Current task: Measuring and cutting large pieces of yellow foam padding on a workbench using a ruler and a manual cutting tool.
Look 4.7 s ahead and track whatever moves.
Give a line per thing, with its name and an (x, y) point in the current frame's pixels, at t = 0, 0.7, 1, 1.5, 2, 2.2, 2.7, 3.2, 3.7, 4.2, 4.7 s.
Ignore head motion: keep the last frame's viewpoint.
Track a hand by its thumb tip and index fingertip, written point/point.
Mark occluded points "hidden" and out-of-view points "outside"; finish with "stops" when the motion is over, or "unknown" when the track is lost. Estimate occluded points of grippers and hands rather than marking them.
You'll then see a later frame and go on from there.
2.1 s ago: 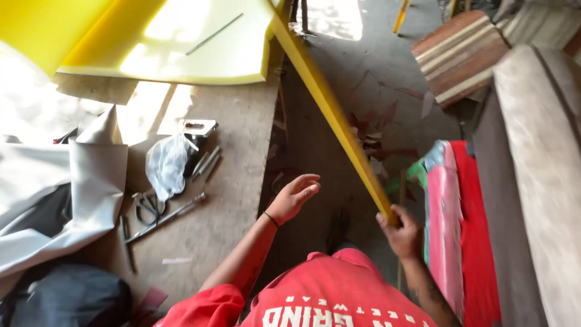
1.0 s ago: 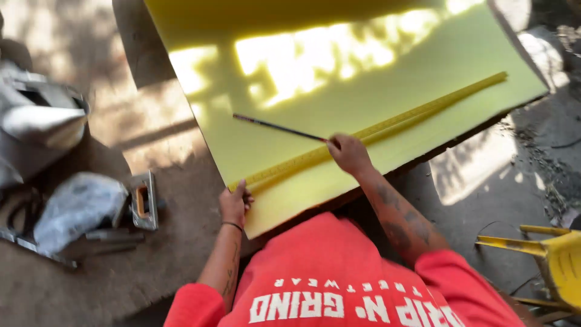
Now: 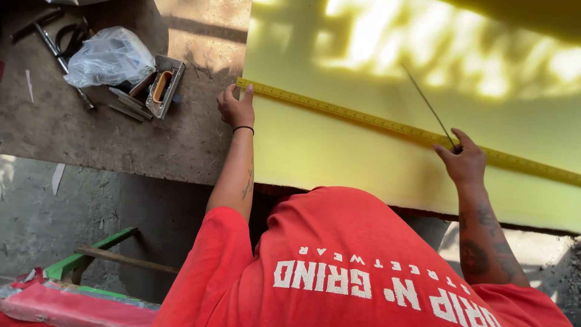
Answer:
long yellow ruler: (418, 134) (424, 118) (422, 118) (434, 119) (449, 121) stops
thin dark hacksaw blade: (430, 108) (460, 83) (459, 83) (467, 81) (531, 157) (527, 163) (503, 188) (476, 185) (474, 179) (476, 174) (475, 173)
left hand: (251, 86)/(237, 86) (255, 86)/(240, 84) (280, 95)/(279, 86) (377, 141)/(373, 109) stops
right hand: (435, 145)/(453, 128) (445, 126)/(466, 114) (446, 122)/(465, 114) (471, 125)/(472, 114) (493, 205)/(497, 194) (495, 210)/(498, 199) (492, 232)/(503, 211) (465, 230)/(475, 209) (461, 226)/(471, 205) (464, 221)/(474, 199) (461, 219)/(472, 198)

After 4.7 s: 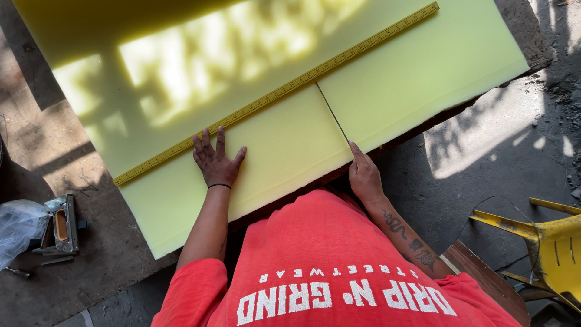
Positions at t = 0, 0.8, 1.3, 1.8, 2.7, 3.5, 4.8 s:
long yellow ruler: (278, 94) (278, 94) (278, 94) (278, 94) (233, 22) (209, 32) (207, 31)
thin dark hacksaw blade: (335, 117) (339, 123) (346, 137) (352, 116) (365, 73) (300, 45) (294, 37)
left hand: (246, 149)/(221, 128) (247, 149)/(222, 128) (248, 149)/(222, 128) (243, 148)/(219, 127) (187, 54)/(180, 51) (182, 53)/(176, 50) (182, 55)/(175, 50)
right hand: (355, 161)/(348, 139) (362, 166)/(355, 145) (367, 183)/(362, 161) (382, 239)/(395, 218) (367, 124)/(374, 103) (323, 92)/(318, 70) (319, 86)/(313, 63)

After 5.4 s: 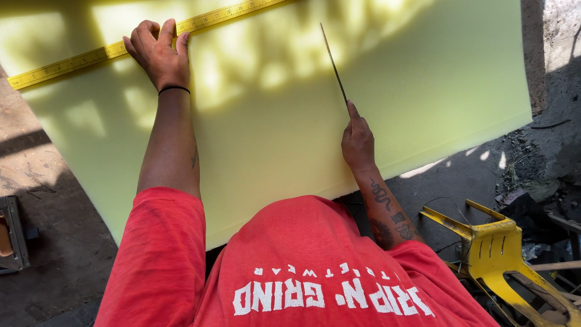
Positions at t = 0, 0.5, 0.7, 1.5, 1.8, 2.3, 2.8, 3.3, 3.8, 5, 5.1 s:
long yellow ruler: (209, 19) (100, 52) (105, 51) (211, 21) (215, 19) (223, 14) (233, 90) (105, 263) outside (200, 240) (185, 243)
thin dark hacksaw blade: (336, 70) (338, 69) (339, 71) (345, 95) (354, 123) (378, 204) (467, 205) (307, 71) (184, 180) (142, 48) (150, 64)
left hand: (185, 34)/(176, 27) (186, 29)/(173, 31) (187, 30)/(175, 31) (186, 36)/(178, 28) (189, 36)/(178, 26) (190, 31)/(179, 24) (177, 110)/(172, 117) (182, 289)/(186, 288) outside (199, 275)/(208, 283) (189, 276)/(201, 281)
right hand: (351, 125)/(351, 101) (357, 121)/(353, 97) (358, 123)/(354, 99) (361, 148)/(359, 124) (369, 168)/(368, 147) (383, 234)/(386, 217) (437, 238)/(450, 232) (339, 112)/(330, 111) (251, 196)/(262, 192) (215, 99)/(212, 103) (215, 112)/(208, 114)

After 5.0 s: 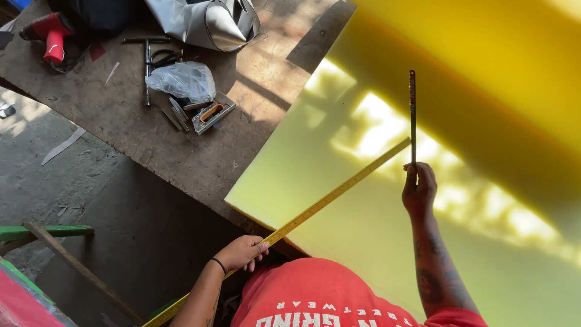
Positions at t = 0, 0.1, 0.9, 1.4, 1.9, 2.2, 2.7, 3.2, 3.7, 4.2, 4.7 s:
long yellow ruler: (290, 225) (280, 218) (234, 212) (244, 200) (250, 195) (254, 185) (250, 186) (248, 195) (244, 201) (244, 196) (249, 191)
thin dark hacksaw blade: (413, 123) (398, 129) (360, 153) (325, 118) (291, 130) (283, 130) (284, 130) (292, 117) (300, 103) (301, 104) (323, 99)
left hand: (268, 244)/(264, 256) (261, 237)/(260, 249) (220, 232)/(222, 230) (230, 218)/(234, 216) (236, 214)/(238, 221) (234, 213)/(236, 218) (230, 216)/(232, 214) (232, 217)/(233, 215) stops
right hand: (414, 168)/(406, 168) (397, 174)/(389, 171) (375, 189)/(373, 181) (340, 138)/(335, 129) (290, 142)/(294, 132) (288, 143)/(287, 128) (289, 143)/(288, 127) (305, 137)/(301, 125) (318, 132)/(312, 124) (318, 133)/(313, 125) (337, 121)/(335, 114)

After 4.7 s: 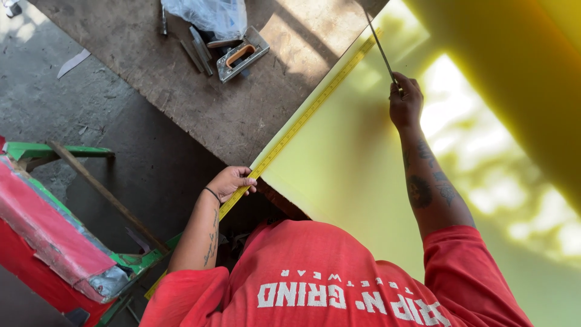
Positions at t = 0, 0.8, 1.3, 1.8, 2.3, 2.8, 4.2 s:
long yellow ruler: (275, 151) (288, 128) (288, 127) (283, 130) (305, 159) (430, 236) (438, 271)
thin dark hacksaw blade: (382, 51) (366, 11) (371, 18) (402, 47) (475, 119) (543, 201) (580, 209)
left hand: (256, 181)/(257, 177) (254, 178)/(255, 176) (254, 178)/(255, 175) (253, 177)/(254, 175) (270, 200)/(270, 199) (378, 283)/(374, 276) (418, 310)/(414, 302)
right hand: (394, 83)/(393, 74) (395, 39)/(391, 29) (402, 42)/(395, 35) (428, 67)/(421, 60) (493, 155)/(494, 147) (534, 231)/(541, 226) outside

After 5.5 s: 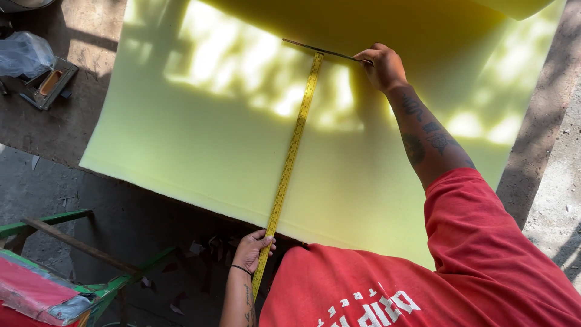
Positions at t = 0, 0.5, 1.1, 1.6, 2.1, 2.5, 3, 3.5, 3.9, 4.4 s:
long yellow ruler: (286, 177) (285, 178) (285, 179) (284, 181) (232, 178) (212, 93) (212, 44) (211, 28) (215, 28) (216, 26)
thin dark hacksaw blade: (325, 51) (325, 53) (353, 61) (391, 70) (413, 69) (294, 86) (302, 40) (304, 37) (307, 31) (307, 29)
left hand: (273, 237)/(274, 233) (272, 237)/(273, 232) (271, 237)/(272, 232) (270, 236)/(271, 232) (207, 225)/(202, 208) (203, 97)/(209, 86) (163, 37)/(158, 8) (149, 16)/(145, 8) (149, 17)/(141, 0) (172, 12)/(140, 4)
right hand: (366, 61)/(355, 57) (368, 64)/(356, 60) (397, 67)/(386, 65) (437, 78)/(427, 74) (412, 119)/(421, 110) (301, 123)/(310, 104) (310, 72)/(317, 60) (313, 60)/(325, 50) (316, 59)/(325, 51) (314, 57)/(325, 46)

